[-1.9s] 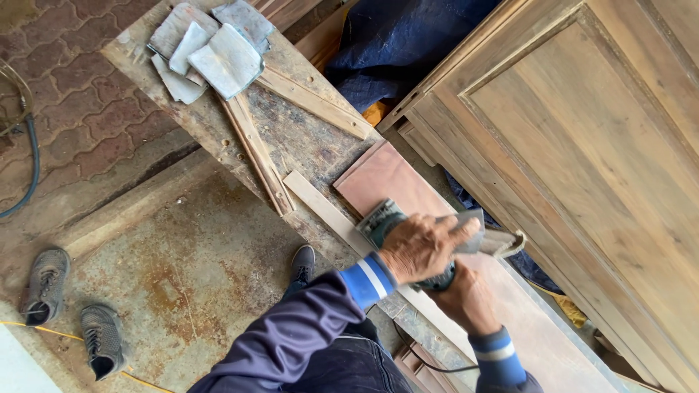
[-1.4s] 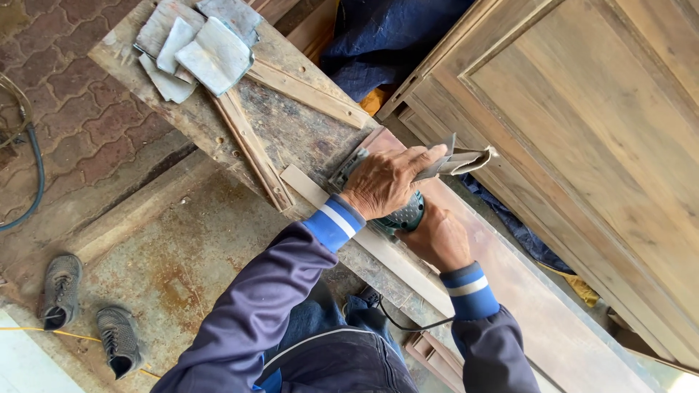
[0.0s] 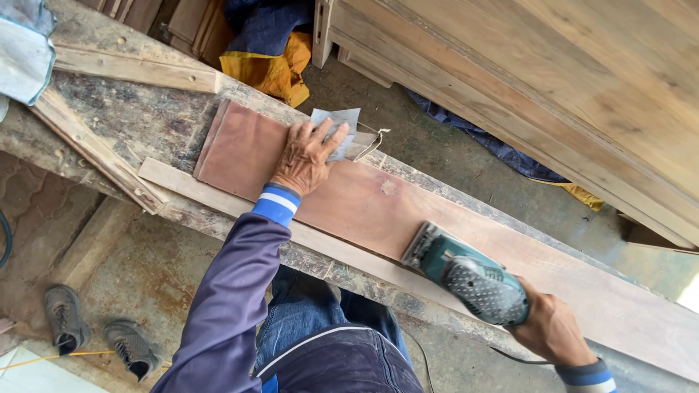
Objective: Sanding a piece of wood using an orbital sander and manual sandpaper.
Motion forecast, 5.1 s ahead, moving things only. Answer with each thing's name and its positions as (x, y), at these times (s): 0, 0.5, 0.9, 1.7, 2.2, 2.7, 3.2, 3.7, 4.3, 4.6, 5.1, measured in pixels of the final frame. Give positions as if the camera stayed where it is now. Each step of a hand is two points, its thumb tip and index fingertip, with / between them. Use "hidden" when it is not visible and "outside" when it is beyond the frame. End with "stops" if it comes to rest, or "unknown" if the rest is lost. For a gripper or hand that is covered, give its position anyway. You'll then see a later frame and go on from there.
teal orbital sander: (464, 276) (414, 259) (510, 283) (470, 247) (511, 267) (637, 309) (656, 326) (641, 319) (627, 311) stops
gray-blue sandpaper sheet: (335, 131) (343, 134) (352, 152) (358, 172) (360, 168) (352, 172) (350, 170) (355, 171) (394, 238) (406, 243) (287, 164)
worn brown folded sandpaper: (366, 144) (370, 156) (382, 171) (381, 191) (380, 185) (375, 189) (371, 187) (382, 189) (427, 250) (440, 254) (407, 227)
left hand: (327, 154)/(346, 126) (326, 156)/(353, 129) (342, 174)/(368, 151) (356, 198)/(373, 171) (361, 192)/(372, 167) (350, 195)/(365, 168) (349, 196)/(365, 169) (357, 196)/(373, 169) (392, 252)/(412, 230) (400, 268)/(420, 237) (268, 176)/(301, 160)
right hand: (496, 313)/(504, 273) (449, 300)/(455, 260) (524, 329)/(542, 308) (507, 287)/(515, 261) (530, 312)/(553, 286) (629, 338)/(638, 337) (647, 355)/(652, 356) (629, 352)/(633, 355) (628, 337)/(637, 334) (453, 306)/(467, 280) (410, 242)/(416, 226)

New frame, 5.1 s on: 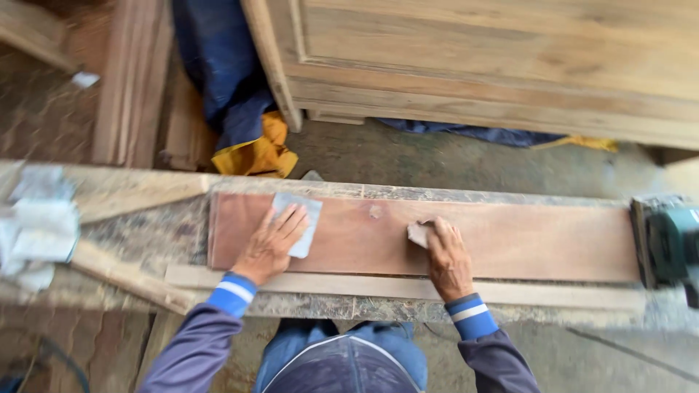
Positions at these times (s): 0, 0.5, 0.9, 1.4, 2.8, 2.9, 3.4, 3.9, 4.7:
gray-blue sandpaper sheet: (295, 224) (281, 217) (279, 214) (280, 214) (357, 212) (357, 213) (354, 215) (354, 216) (322, 219)
worn brown folded sandpaper: (422, 234) (358, 245) (331, 239) (326, 210) (525, 252) (451, 248) (504, 223) (511, 198) (444, 205)
left hand: (283, 240)/(305, 215) (279, 238)/(299, 212) (278, 235)/(298, 210) (276, 234)/(297, 210) (359, 235)/(377, 210) (359, 234)/(377, 210) (355, 234)/(372, 211) (355, 234)/(371, 210) (319, 240)/(337, 209)
right hand: (430, 246)/(428, 229) (371, 256)/(372, 233) (340, 244)/(356, 224) (345, 216)/(358, 193) (515, 259)/(525, 242) (449, 263)/(465, 242) (494, 231)/(506, 213) (505, 199)/(514, 186) (464, 220)/(446, 195)

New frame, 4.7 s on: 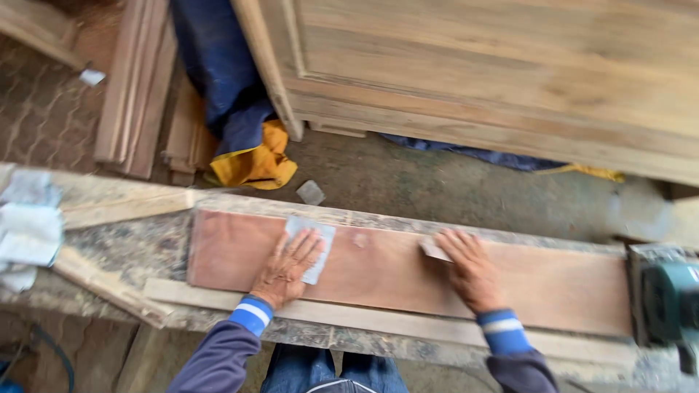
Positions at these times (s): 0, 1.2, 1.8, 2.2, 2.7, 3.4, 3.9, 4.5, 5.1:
gray-blue sandpaper sheet: (309, 248) (231, 260) (229, 256) (228, 254) (279, 246) (288, 234) stops
worn brown folded sandpaper: (436, 247) (239, 218) (301, 219) (348, 222) (412, 225) (489, 231) (553, 233) (478, 243) (393, 236)
left hand: (304, 269)/(325, 240) (234, 282)/(237, 248) (233, 278)/(236, 244) (238, 272)/(238, 238) (272, 269)/(292, 233) (302, 256)/(307, 226) stops
right hand: (455, 264)/(439, 237) (246, 230)/(235, 210) (313, 233)/(303, 212) (367, 235)/(352, 213) (429, 241)/(418, 218) (499, 245)/(496, 226) (544, 243)/(555, 230) (478, 251)/(490, 236) (396, 245)/(406, 226)

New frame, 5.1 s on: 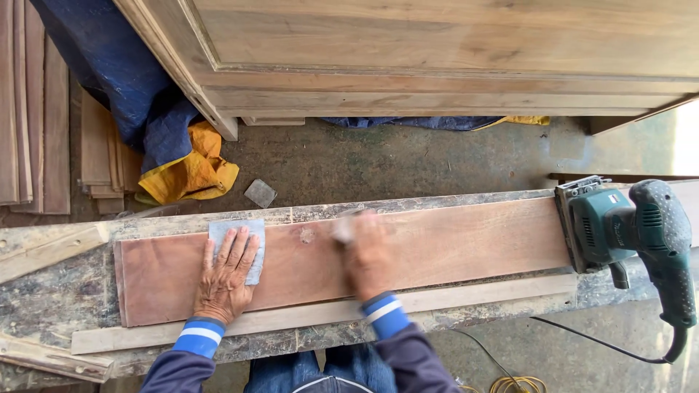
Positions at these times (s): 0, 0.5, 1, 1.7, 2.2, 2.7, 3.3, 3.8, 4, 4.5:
gray-blue sandpaper sheet: (237, 250) (232, 249) (235, 250) (222, 248) (221, 249) (223, 249) (227, 246) (343, 261) (469, 255) (250, 261)
worn brown folded sandpaper: (347, 229) (324, 240) (311, 262) (273, 278) (274, 298) (311, 293) (340, 269) (498, 246) (533, 241) (413, 261)
left hand: (254, 270)/(256, 237) (254, 270)/(253, 238) (253, 271)/(254, 239) (242, 271)/(243, 237) (239, 273)/(241, 238) (243, 274)/(242, 239) (247, 271)/(244, 237) (349, 282)/(361, 253) (465, 278)/(479, 251) (289, 260)/(260, 242)
right hand: (353, 237)/(358, 216) (339, 247)/(338, 226) (318, 273)/(324, 248) (277, 285)/(290, 255) (283, 304)/(304, 285) (304, 299)/(315, 285) (336, 276)/(337, 259) (492, 255)/(510, 241) (525, 252)/(541, 238) (421, 278)/(415, 248)

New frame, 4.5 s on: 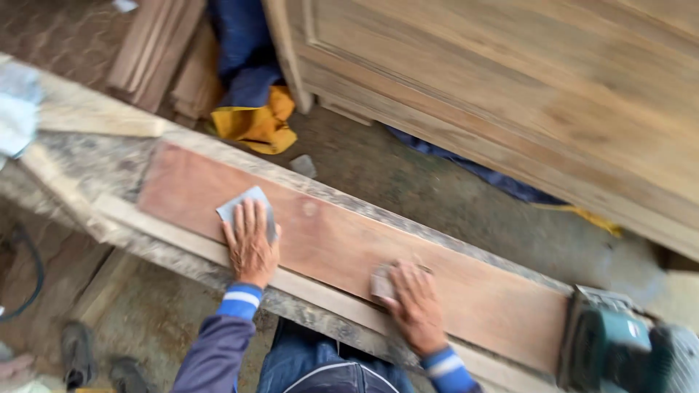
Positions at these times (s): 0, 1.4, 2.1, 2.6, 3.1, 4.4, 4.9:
gray-blue sandpaper sheet: (247, 213) (167, 191) (173, 189) (144, 202) (123, 199) (115, 198) (111, 199)
worn brown folded sandpaper: (388, 281) (308, 225) (326, 246) (241, 208) (121, 145) (124, 158) (227, 249)
left hand: (280, 228)/(263, 201) (203, 196)/(174, 173) (205, 197)/(176, 171) (185, 211)/(156, 182) (149, 203)/(123, 180) (143, 201)/(117, 181) (136, 200)/(113, 183)
right hand: (387, 300)/(394, 269) (318, 239)/(308, 209) (325, 262)/(323, 233) (250, 222)/(239, 194) (129, 160)/(120, 135) (136, 175)/(124, 150) (233, 263)/(224, 236)

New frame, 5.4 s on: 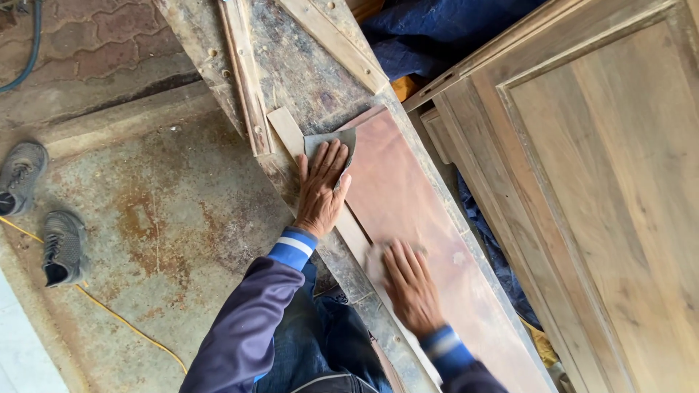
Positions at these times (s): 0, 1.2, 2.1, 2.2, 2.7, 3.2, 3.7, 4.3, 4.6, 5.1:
gray-blue sandpaper sheet: (330, 153) (422, 271) (438, 246) (484, 334) (357, 221) (351, 229) (364, 220) (358, 251) (363, 221) (360, 224)
worn brown folded sandpaper: (381, 260) (523, 391) outside outside (452, 321) (365, 156) (359, 129) (320, 140) (333, 127) (337, 117)
left hand: (348, 174)/(344, 146) (426, 293)/(427, 265) (448, 280)/(466, 254) (483, 366)/(499, 337) (373, 250)/(372, 211) (339, 259)/(362, 235) (343, 251)/(374, 233) (349, 256)/(360, 247) (344, 248)/(374, 228) (337, 250)/(371, 227)
right hand: (383, 280)/(388, 249) outside/(532, 388) outside outside (450, 337)/(468, 313) (366, 173)/(378, 144) (355, 155)/(362, 125) (333, 152)/(338, 120) (343, 141)/(332, 115) (356, 119)/(341, 111)

